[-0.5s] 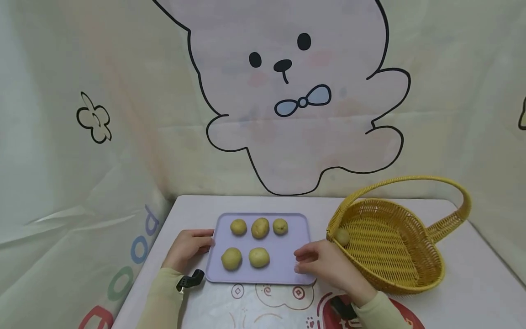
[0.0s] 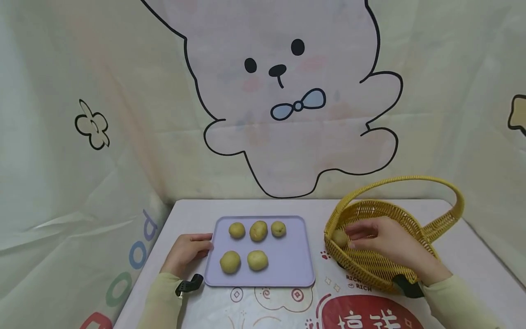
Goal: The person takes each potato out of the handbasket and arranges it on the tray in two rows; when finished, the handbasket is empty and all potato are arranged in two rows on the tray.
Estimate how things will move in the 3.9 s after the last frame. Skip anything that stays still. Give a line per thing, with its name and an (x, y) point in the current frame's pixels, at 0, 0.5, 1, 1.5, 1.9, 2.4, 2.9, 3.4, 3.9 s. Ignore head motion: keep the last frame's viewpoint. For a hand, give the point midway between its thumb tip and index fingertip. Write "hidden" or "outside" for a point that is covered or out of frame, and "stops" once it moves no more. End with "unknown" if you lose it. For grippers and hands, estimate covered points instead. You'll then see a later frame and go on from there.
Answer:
small yellow potato: (339, 238) (339, 238) (339, 238) (340, 238) (339, 238) (343, 237) (351, 240) (303, 256) (285, 256)
right hand: (350, 240) (350, 231) (346, 238) (345, 239) (343, 240) (348, 238) (355, 241) (308, 257) (288, 257)

